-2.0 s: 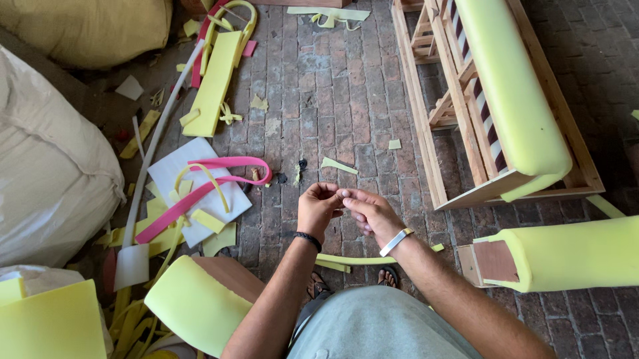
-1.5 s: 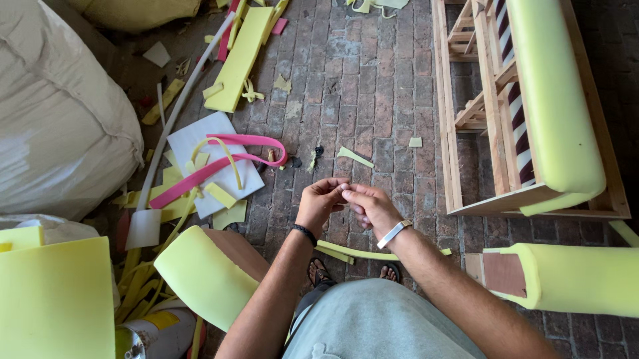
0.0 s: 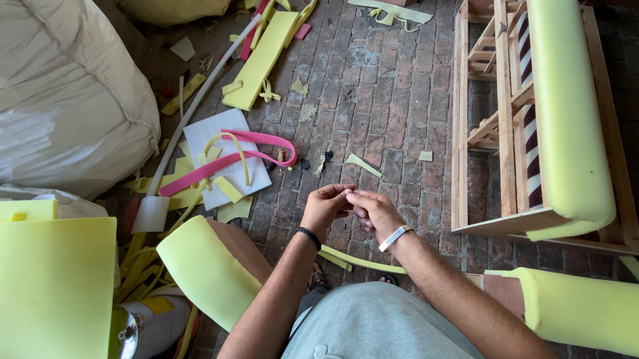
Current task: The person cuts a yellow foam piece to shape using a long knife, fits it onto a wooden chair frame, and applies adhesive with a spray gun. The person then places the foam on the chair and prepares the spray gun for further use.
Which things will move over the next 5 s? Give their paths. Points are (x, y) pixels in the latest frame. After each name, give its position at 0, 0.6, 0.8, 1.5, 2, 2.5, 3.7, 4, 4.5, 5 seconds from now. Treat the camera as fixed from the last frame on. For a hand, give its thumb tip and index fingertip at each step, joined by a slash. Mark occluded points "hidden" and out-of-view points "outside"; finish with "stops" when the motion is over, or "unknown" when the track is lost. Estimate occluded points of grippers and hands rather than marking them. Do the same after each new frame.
foam-covered wooden armrest: (215, 271) (215, 271) (215, 271) (215, 271) (215, 271) (215, 271) (205, 330) outside outside outside
left hand: (347, 190)/(353, 187) (360, 218)/(366, 208) (351, 223)/(356, 215) (276, 192)/(283, 184) (209, 193)/(211, 186) (170, 235)/(175, 231) (215, 292)/(220, 290) outside/(240, 350) outside outside
right hand: (352, 196)/(346, 197) (362, 218)/(367, 224) (353, 222)/(359, 230) (272, 195)/(271, 197) (203, 188)/(207, 194) (162, 194)/(165, 202) (146, 288)/(171, 286) outside outside outside

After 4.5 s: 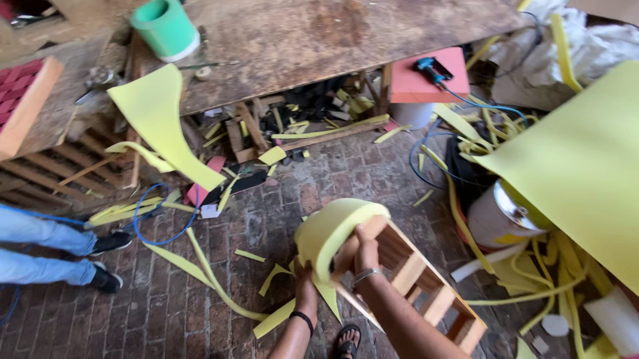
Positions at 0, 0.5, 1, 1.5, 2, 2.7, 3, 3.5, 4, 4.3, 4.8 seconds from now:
foam-covered wooden armrest: (374, 261) (361, 242) (324, 219) (307, 239) (299, 252) (282, 266) (293, 269) (340, 219) outside outside outside
left hand: (306, 257)/(298, 255) (297, 252)/(288, 242) (333, 218)/(310, 201) (356, 241)/(320, 228) (350, 228)/(327, 232) (303, 219)/(298, 234) (324, 231)/(321, 242) (418, 178)/(401, 201) outside outside outside
right hand: (360, 226)/(346, 232) (343, 217)/(341, 220) (336, 218)/(338, 199) (344, 210)/(366, 193) (334, 202)/(350, 188) (310, 223)/(327, 205) (371, 251)/(362, 251) (451, 243)/(428, 227) (447, 28)/(444, 28) (383, 12)/(400, 15) outside

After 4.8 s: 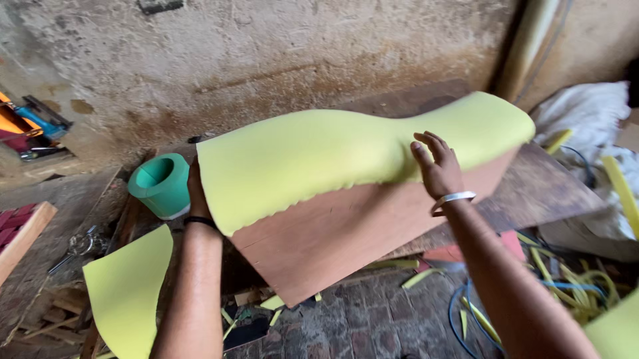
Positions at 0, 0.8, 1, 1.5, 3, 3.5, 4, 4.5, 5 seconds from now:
foam-covered wooden armrest: (359, 184) (351, 165) (349, 165) (344, 163) (399, 151) (368, 197) (331, 233) stops
curved yellow foam piece: (130, 294) (130, 294) (130, 294) (130, 294) (130, 294) (130, 294) (149, 285) (164, 280) (163, 181)
left hand: (199, 148)/(224, 140) (272, 141)/(244, 120) (261, 149)/(234, 124) (352, 157)/(303, 139) (319, 191)/(302, 173) (272, 233)/(261, 215) (161, 312)/(146, 323) (145, 315)/(147, 319) (135, 283)/(138, 280)
right hand: (415, 147)/(418, 136) (365, 111)/(366, 106) (365, 127)/(370, 110) (387, 164)/(386, 134) (324, 196)/(328, 167) (273, 217)/(280, 185) (168, 319)/(179, 296) (167, 269)/(192, 266) (171, 184)/(177, 183)

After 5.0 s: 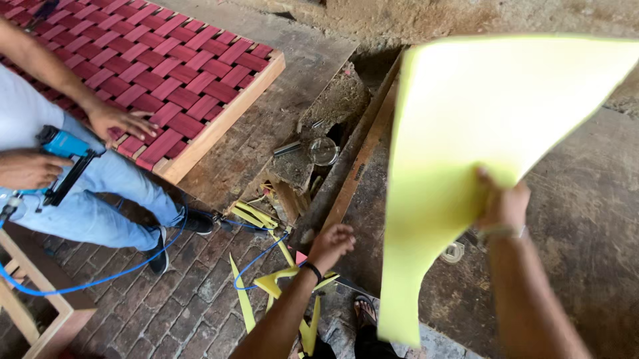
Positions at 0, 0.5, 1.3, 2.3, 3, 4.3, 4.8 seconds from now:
curved yellow foam piece: (464, 150) (449, 145) (437, 137) stops
metal spray gun: (323, 154) (322, 153) (323, 147) (254, 184) outside hidden hidden
round spray gun lid: (323, 151) (323, 149) (324, 144) (252, 141) outside hidden hidden
blue air hose: (250, 267) (250, 267) (250, 267) (257, 305) (383, 340) outside outside
left hand: (351, 240)/(350, 231) (339, 172)/(313, 140) (329, 167)/(312, 125) (260, 252)/(168, 211) outside outside outside
right hand: (483, 170)/(486, 169) (430, 183)/(459, 165) (358, 226)/(364, 213) (240, 229)/(249, 224) (518, 346)/(518, 330) unknown

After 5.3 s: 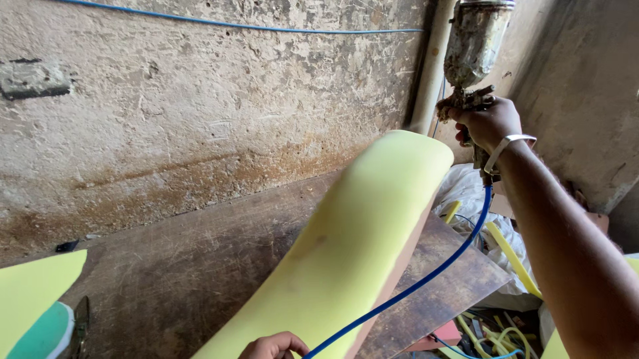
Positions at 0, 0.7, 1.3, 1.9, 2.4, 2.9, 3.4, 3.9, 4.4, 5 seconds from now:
metal spray gun: (471, 88) (503, 156) (405, 293) outside outside outside outside outside outside hidden
round spray gun lid: (485, 3) (517, 84) (396, 210) (286, 299) outside outside outside outside outside hidden
blue air hose: (414, 289) outside outside outside outside outside outside outside outside outside
left hand: (300, 357)/(305, 354) outside outside outside outside outside outside outside outside unknown
right hand: (451, 112)/(454, 111) (486, 187)/(486, 186) (403, 343)/(403, 337) outside outside outside outside outside outside unknown

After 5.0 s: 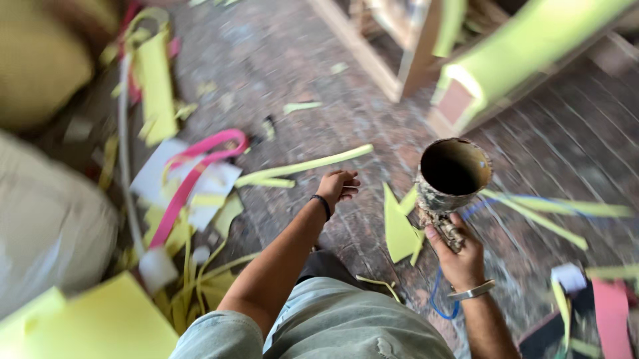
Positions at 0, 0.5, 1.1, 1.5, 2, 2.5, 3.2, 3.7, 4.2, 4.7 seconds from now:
metal spray gun: (449, 189) (278, 162) (207, 217) (205, 268) (225, 290) (232, 302) (290, 219) (308, 168) (308, 155) (270, 146)
blue air hose: (439, 299) (338, 228) (288, 202) hidden hidden hidden hidden hidden (402, 159) (371, 131)
large metal adhesive can: hidden (214, 347) (214, 347) (214, 347) (211, 345) (215, 347) (227, 286) (222, 178) (225, 158) (192, 136)
left hand: (350, 174)/(356, 174) (226, 213)/(230, 212) (224, 320)/(228, 316) (229, 355)/(232, 348) outside outside (218, 282)/(216, 288) (204, 184)/(203, 183) (216, 154)/(210, 156) (184, 132)/(183, 139)
right hand: (429, 229)/(440, 214) (290, 197)/(289, 179) (238, 226)/(226, 214) (228, 267)/(218, 256) (238, 297)/(235, 284) (247, 304)/(242, 289) (304, 243)/(303, 228) (329, 192)/(329, 176) (333, 174)/(334, 157) (293, 162)/(296, 146)

